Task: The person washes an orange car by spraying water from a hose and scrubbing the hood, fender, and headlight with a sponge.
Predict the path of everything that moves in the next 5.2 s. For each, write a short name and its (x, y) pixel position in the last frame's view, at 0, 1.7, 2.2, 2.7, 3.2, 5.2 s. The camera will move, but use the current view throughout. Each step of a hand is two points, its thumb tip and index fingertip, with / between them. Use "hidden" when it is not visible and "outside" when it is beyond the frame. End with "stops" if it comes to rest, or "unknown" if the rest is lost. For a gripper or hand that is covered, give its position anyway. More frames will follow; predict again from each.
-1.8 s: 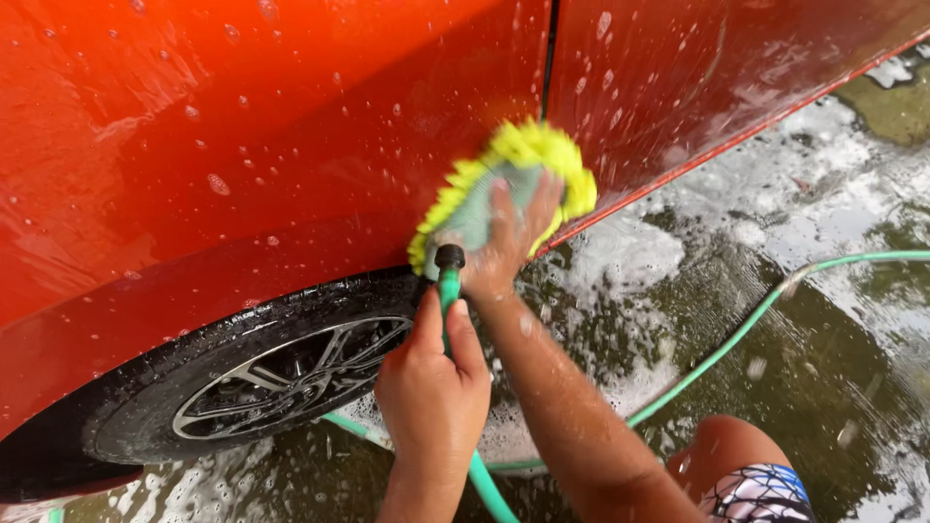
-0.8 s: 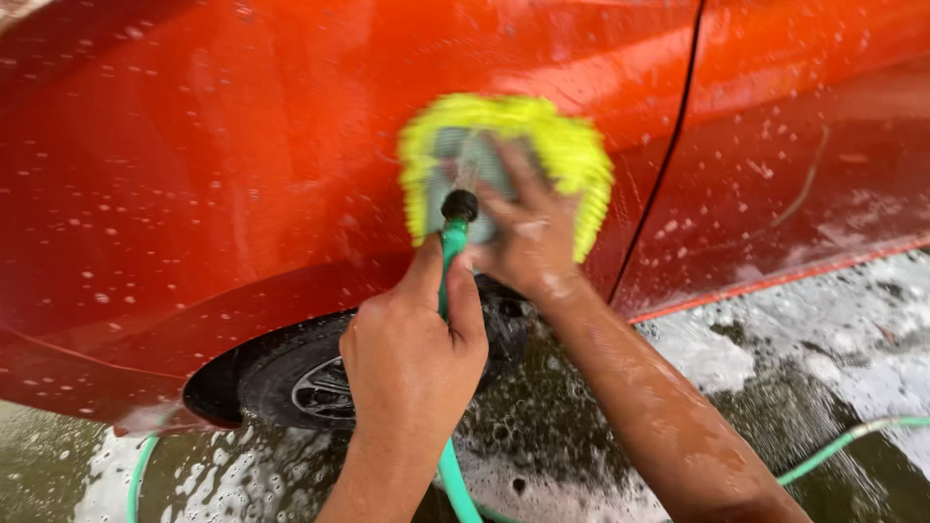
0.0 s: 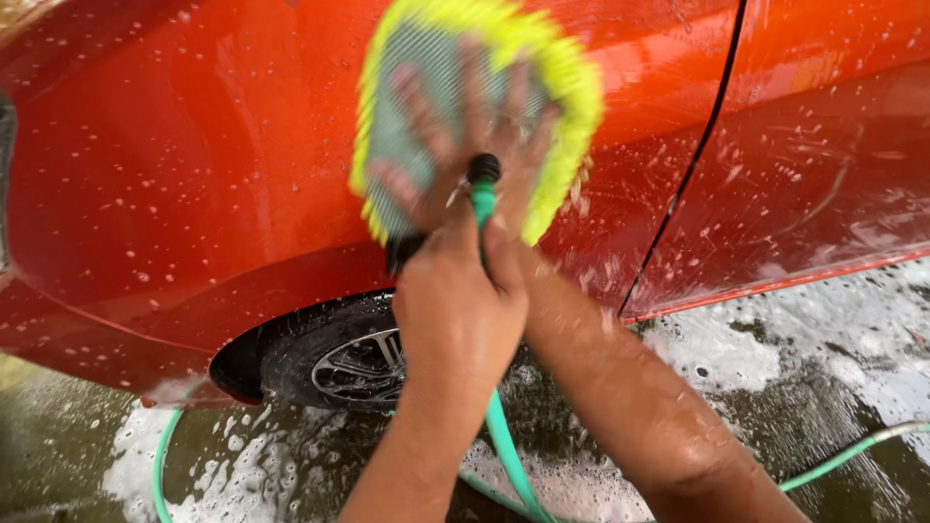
yellow and grey microfiber wash sponge: (472, 123) hidden (297, 269) (184, 363) (202, 327) (98, 296)
green garden hose with black nozzle: (482, 192) (9, 273) (54, 371) (104, 393) (122, 360) outside
left hand: (496, 221)/(478, 204) outside/(14, 275) (36, 398)/(59, 367) (87, 416)/(110, 387) (106, 388)/(123, 355) outside

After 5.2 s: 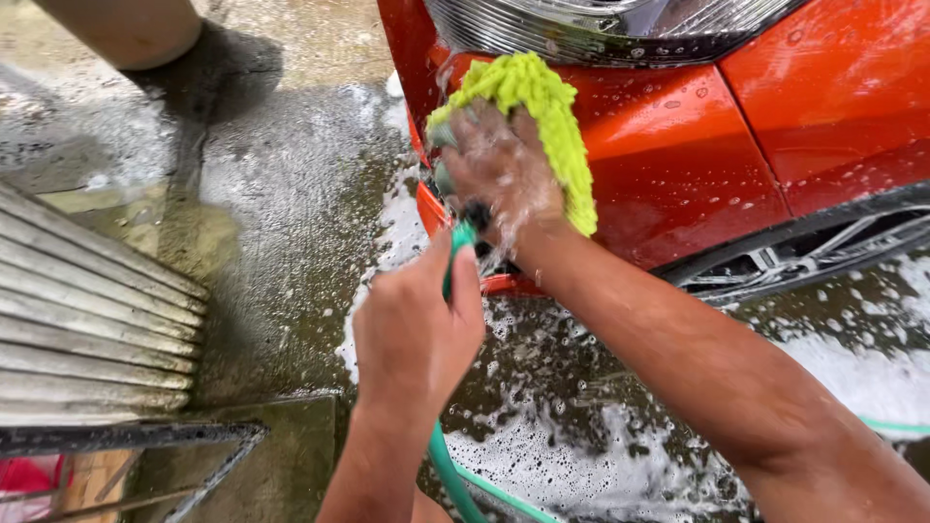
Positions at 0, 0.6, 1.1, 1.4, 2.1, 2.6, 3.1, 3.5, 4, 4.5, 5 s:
yellow and grey microfiber wash sponge: (511, 145) (544, 291) (583, 277) (514, 302) (533, 287) (676, 200) (521, 130) (650, 121) outside outside outside
green garden hose with black nozzle: (465, 234) (533, 314) (532, 314) (509, 315) (512, 311) (613, 258) (509, 218) (564, 180) outside outside outside
left hand: (472, 254)/(464, 239) (536, 324)/(524, 305) (532, 326)/(523, 308) (511, 331)/(499, 319) (515, 327)/(502, 314) (608, 284)/(591, 254) (507, 242)/(494, 215) (555, 190)/(531, 164) outside outside outside
right hand: (484, 188)/(469, 150) (550, 294)/(589, 300) (547, 248)/(621, 244) (516, 266)/(563, 256) (545, 259)/(581, 256) (624, 205)/(668, 185) (459, 150)/(469, 97) (578, 192)/(573, 111) outside outside outside

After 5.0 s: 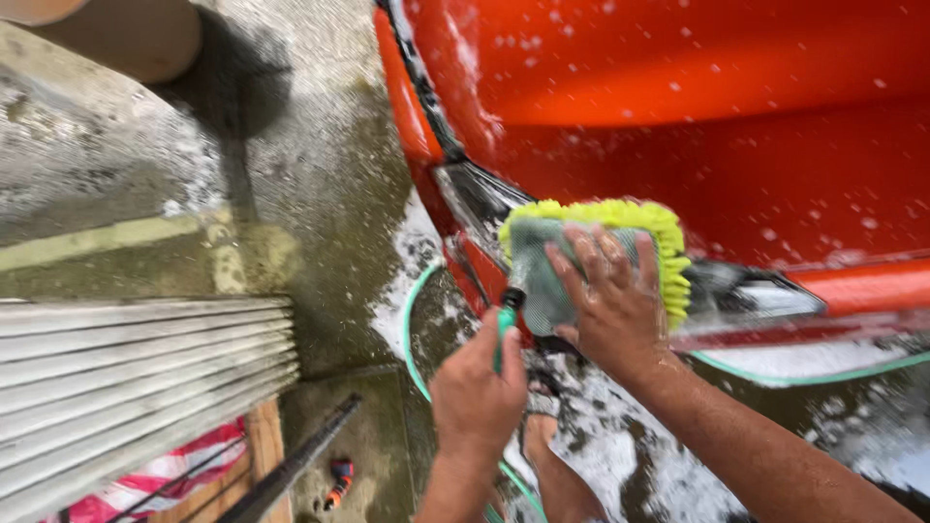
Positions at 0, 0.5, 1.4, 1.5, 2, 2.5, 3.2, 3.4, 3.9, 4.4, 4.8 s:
yellow and grey microfiber wash sponge: (593, 269) (461, 191) (825, 234) outside outside outside outside outside outside outside outside
green garden hose with black nozzle: (507, 315) (445, 252) (647, 214) (717, 199) outside outside outside outside outside outside outside
left hand: (507, 327)/(494, 302) (447, 266)/(442, 248) (645, 232)/(630, 198) (718, 224)/(692, 195) outside outside outside outside outside outside outside
right hand: (554, 326)/(547, 247) (452, 210)/(439, 174) (708, 233)/(856, 163) (795, 175)/outside outside outside outside outside outside outside outside

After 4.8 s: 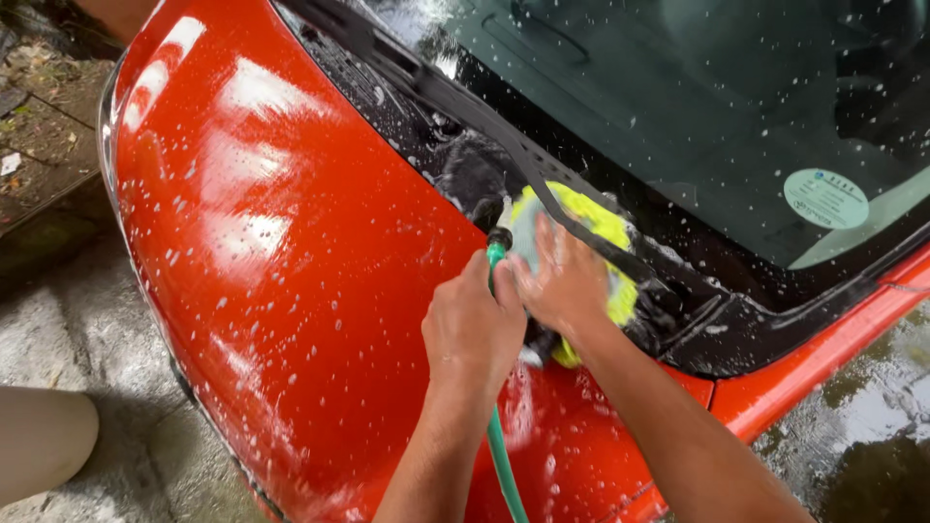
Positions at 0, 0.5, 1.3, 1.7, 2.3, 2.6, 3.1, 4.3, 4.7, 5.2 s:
yellow and grey microfiber wash sponge: (570, 269) (516, 240) (523, 333) (709, 347) (653, 385) (450, 505) (443, 407) (467, 340) (396, 453) (339, 453)
green garden hose with black nozzle: (496, 253) (471, 295) (516, 365) (589, 421) outside outside (402, 503) (297, 396) (243, 384) (235, 377)
left hand: (504, 267)/(486, 257) (481, 305)/(471, 298) (521, 393)/(505, 368) (592, 447)/(572, 420) outside/(517, 513) outside outside/(393, 493) (286, 418)/(296, 389) (233, 399)/(252, 378) (217, 390)/(239, 370)
right hand: (517, 261)/(537, 215) (478, 231)/(501, 187) (501, 351)/(490, 306) (634, 334)/(694, 296) (577, 380)/(630, 334) outside/(438, 472) (387, 436)/(407, 375) (388, 328)/(453, 284) (348, 430)/(400, 386) (289, 426)/(348, 394)

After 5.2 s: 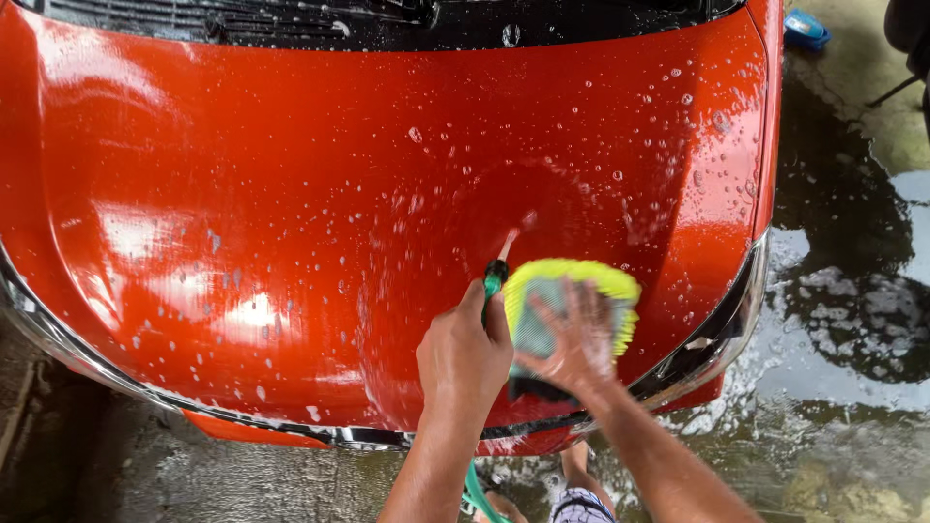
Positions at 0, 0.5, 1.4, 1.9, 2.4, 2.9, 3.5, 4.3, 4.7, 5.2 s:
yellow and grey microfiber wash sponge: (568, 323) (500, 177) (499, 38) (576, 61) (455, 132) (332, 181) (351, 262) (607, 255) (422, 220) (598, 209)
green garden hose with black nozzle: (493, 283) (441, 137) (484, 30) (523, 57) (458, 101) (315, 174) (344, 243) (483, 248) (485, 252) (563, 299)
left hand: (496, 297)/(482, 286) (451, 149)/(436, 141) (490, 36)/(480, 53) (525, 61)/(510, 67) (462, 110)/(449, 108) (315, 184)/(311, 183) (339, 260)/(341, 246) (480, 259)/(472, 244) (491, 263)/(478, 250) (568, 313)/(558, 297)
right hand: (510, 352)/(528, 285) (463, 214)/(463, 164) (460, 48)/(479, 5) (562, 82)/(562, 27) (433, 145)/(429, 139) (310, 200)/(324, 179) (336, 278)/(345, 247) (549, 245)/(583, 210) (389, 258)/(393, 211) (543, 211)/(582, 178)

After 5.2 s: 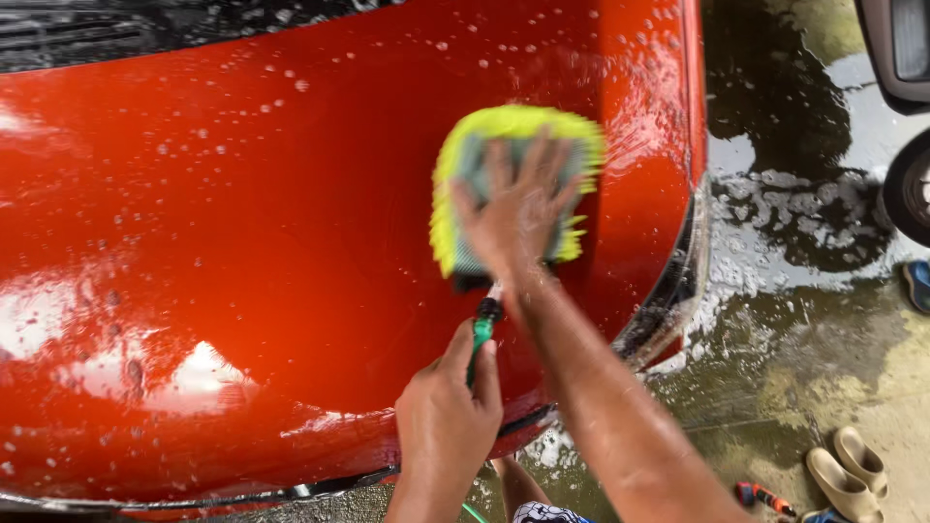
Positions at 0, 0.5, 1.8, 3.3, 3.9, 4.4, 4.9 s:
yellow and grey microfiber wash sponge: (516, 193) (620, 290) (665, 318) (432, 376) (305, 431) (226, 407) (151, 300)
green garden hose with black nozzle: (482, 328) (542, 400) (677, 340) (414, 451) outside (63, 440) outside
left hand: (488, 347)/(477, 324) (543, 415)/(535, 390) (685, 358)/(663, 332) (420, 469)/(403, 444) outside (59, 463)/(58, 438) outside
right hand: (454, 208)/(491, 160) (583, 286)/(632, 268) (621, 322)/(680, 293) (412, 417)/(401, 382) (274, 474)/(256, 436) (189, 464)/(168, 416) (139, 329)/(81, 305)

